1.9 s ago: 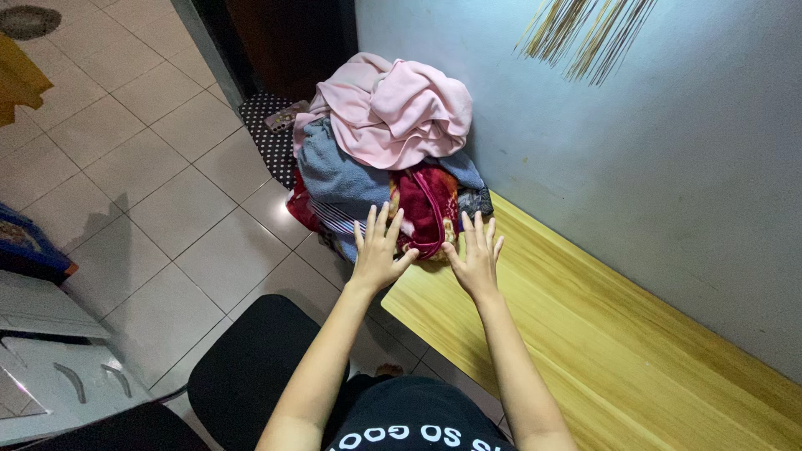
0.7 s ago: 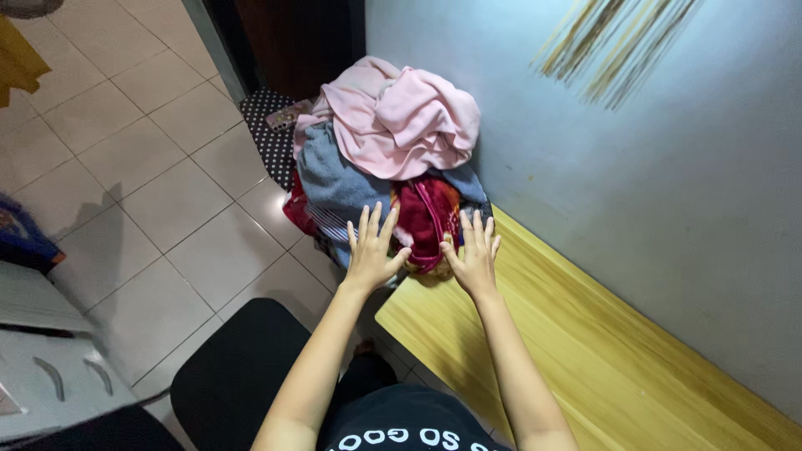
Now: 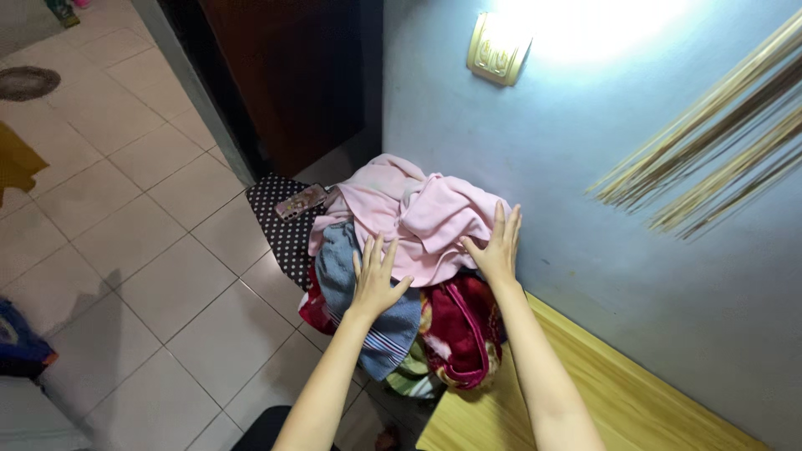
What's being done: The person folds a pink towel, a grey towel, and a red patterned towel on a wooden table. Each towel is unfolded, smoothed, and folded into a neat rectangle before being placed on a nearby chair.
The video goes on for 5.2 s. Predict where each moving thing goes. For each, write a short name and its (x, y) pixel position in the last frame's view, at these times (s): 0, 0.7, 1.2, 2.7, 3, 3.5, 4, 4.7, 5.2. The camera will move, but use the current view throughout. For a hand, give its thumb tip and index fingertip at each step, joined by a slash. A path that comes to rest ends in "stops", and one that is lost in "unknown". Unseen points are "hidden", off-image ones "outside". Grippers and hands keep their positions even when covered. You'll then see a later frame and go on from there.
pink towel: (420, 219) (425, 231) (497, 311) outside outside outside outside outside outside
left hand: (410, 281)/(394, 238) (409, 296)/(387, 238) (413, 298)/(401, 245) outside outside outside outside outside (761, 446)/(760, 418)
right hand: (460, 243)/(501, 203) (506, 258)/(504, 239) (636, 365)/(625, 335) outside outside outside outside outside outside

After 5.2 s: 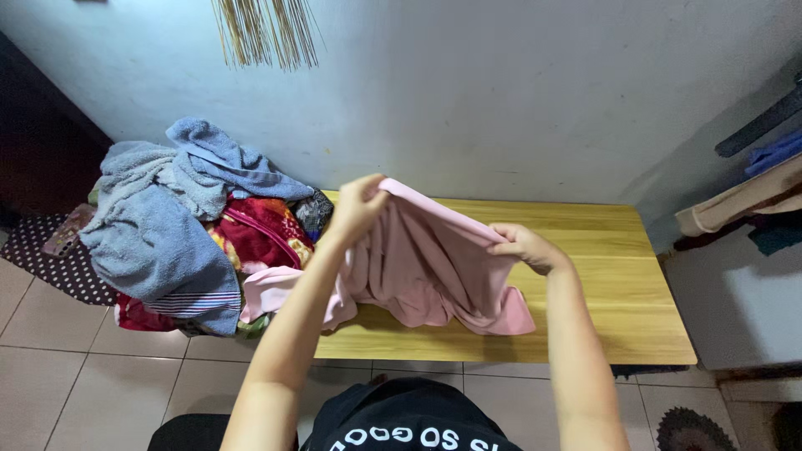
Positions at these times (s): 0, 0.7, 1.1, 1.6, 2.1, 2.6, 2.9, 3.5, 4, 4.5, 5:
pink towel: (420, 266) (417, 264) (408, 281) (418, 269) (425, 242) (418, 274) (409, 266) (417, 266) (413, 265) (408, 271) (408, 274)
left hand: (387, 190)/(384, 174) (373, 205)/(379, 187) (430, 227)/(439, 210) (405, 240)/(405, 240) (329, 203)/(330, 191) (417, 225)/(419, 218) (389, 218)/(391, 208) (358, 233)/(363, 233) (376, 226)/(381, 223) (407, 231)/(415, 234) (404, 236)/(416, 239)
right hand: (487, 253)/(480, 244) (568, 204)/(584, 188) (437, 226)/(428, 217) (498, 186)/(496, 193) (590, 177)/(582, 181) (416, 240)/(423, 218) (448, 233)/(448, 226) (478, 229)/(479, 217) (454, 236)/(450, 230) (421, 233)/(422, 226) (407, 241)/(415, 239)

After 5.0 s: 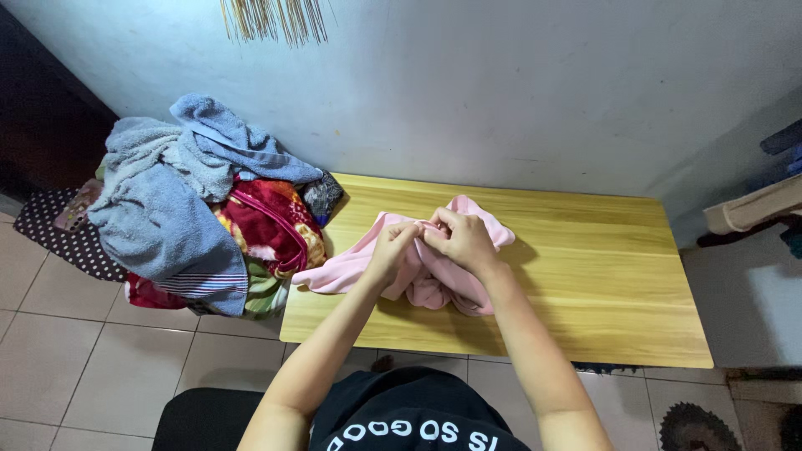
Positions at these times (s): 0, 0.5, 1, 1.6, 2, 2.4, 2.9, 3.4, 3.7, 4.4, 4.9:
pink towel: (424, 266) (407, 255) (367, 260) (374, 255) (390, 243) (395, 220) (433, 171) (456, 131) (455, 152) (440, 232) (483, 147)
left hand: (420, 226)/(432, 229) (340, 180)/(355, 179) (215, 167)/(235, 167) (238, 189)/(242, 185) (245, 159)/(251, 158) (224, 124)/(227, 120) (180, 23)/(195, 19) outside outside (198, 17)/(213, 22) (189, 59)/(200, 50)
right hand: (424, 232)/(433, 230) (440, 269)/(437, 262) (476, 285)/(466, 264) (521, 230)/(521, 229) (565, 211)/(561, 209) (633, 189)/(627, 179) (766, 96)/(748, 82) outside outside (749, 81)/(747, 77) outside

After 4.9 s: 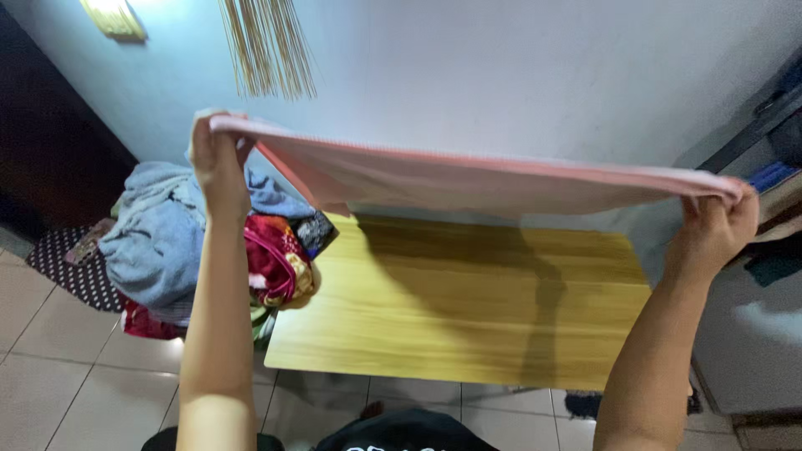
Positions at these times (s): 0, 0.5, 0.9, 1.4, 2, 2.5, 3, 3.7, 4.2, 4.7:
pink towel: (451, 185) (421, 286) (417, 317) (410, 309) (406, 310) (408, 320) stops
left hand: (223, 128)/(231, 122) (286, 307)/(291, 308) (275, 363)/(285, 363) (282, 314)/(289, 321) (307, 301)/(306, 305) (301, 371)/(299, 376) (292, 368)/(294, 367) (375, 355)/(372, 333) (332, 330)/(316, 314) (337, 394)/(345, 355)
right hand: (712, 188)/(710, 192) (583, 326)/(583, 321) (595, 376)/(592, 369) (560, 325)/(556, 322) (514, 316)/(516, 317) (517, 374)/(523, 382) (526, 379)/(523, 383) (449, 346)/(447, 332) (480, 343)/(487, 325) (473, 404)/(481, 368)

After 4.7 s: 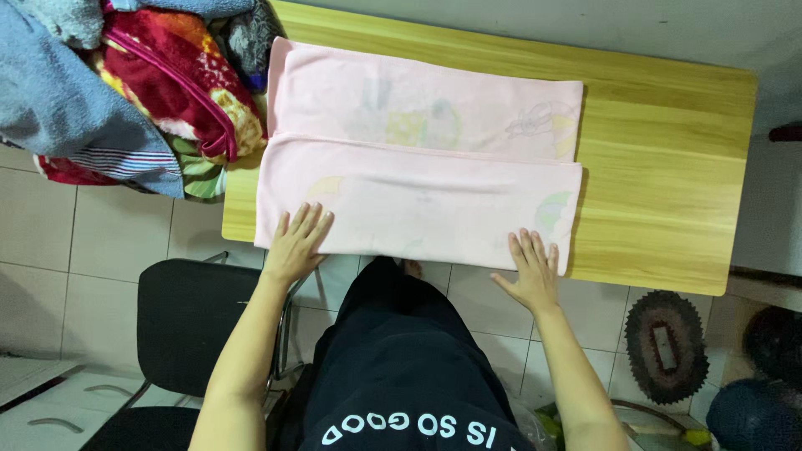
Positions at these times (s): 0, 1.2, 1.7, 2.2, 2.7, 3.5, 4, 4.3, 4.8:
pink towel: (421, 158) (410, 126) (404, 103) (407, 107) (407, 107) (418, 165) (415, 197) (416, 181) (413, 183)
left hand: (324, 257)/(330, 212) (247, 65)/(245, 57) (283, 47)/(270, 16) (377, 131)/(375, 94) (289, 159)/(285, 112) (224, 139)/(226, 127) (268, 127)/(264, 127) (265, 119)/(239, 97) (301, 177)/(273, 144)
right hand: (493, 273)/(513, 234) (577, 104)/(580, 99) (537, 84)/(548, 54) (433, 131)/(440, 100) (506, 175)/(532, 138) (615, 188)/(616, 183) (579, 166)/(580, 164) (575, 160)/(601, 143) (515, 206)/(538, 179)

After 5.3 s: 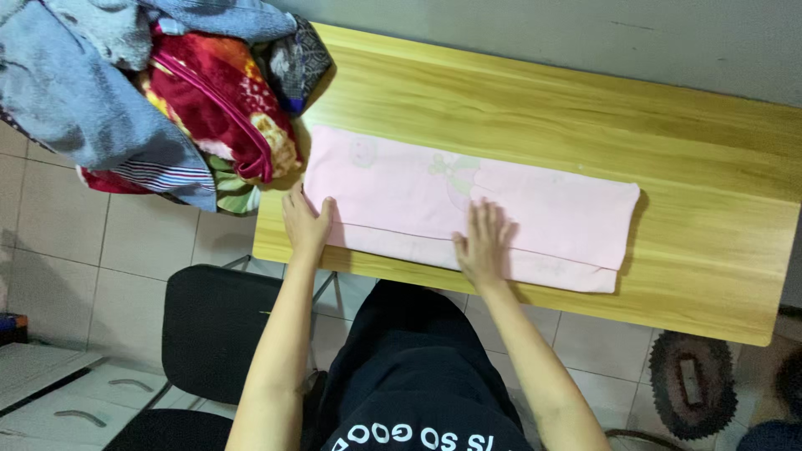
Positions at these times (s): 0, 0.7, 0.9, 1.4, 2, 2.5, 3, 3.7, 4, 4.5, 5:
pink towel: (466, 212) (466, 217) (472, 215) (514, 219) (533, 221) (537, 220) (542, 222) (586, 241) (593, 234) (601, 233) (606, 236)
left hand: (329, 201)/(299, 181) (323, 208)/(324, 184) (339, 210)/(343, 178) (497, 252)/(494, 192) (475, 196)/(473, 161) (468, 192)/(454, 157) (487, 207)/(468, 178) (604, 243)/(615, 202) (579, 222)/(588, 189) (592, 224)/(599, 189) (564, 227)/(541, 194)
right hand: (454, 232)/(474, 202) (395, 198)/(418, 168) (404, 191)/(422, 165) (494, 209)/(486, 196) (511, 217)/(528, 196) (480, 205)/(512, 175) (507, 194)/(537, 169) (628, 235)/(618, 223) (643, 229)/(665, 213) (603, 212)/(627, 183) (638, 234)/(648, 217)

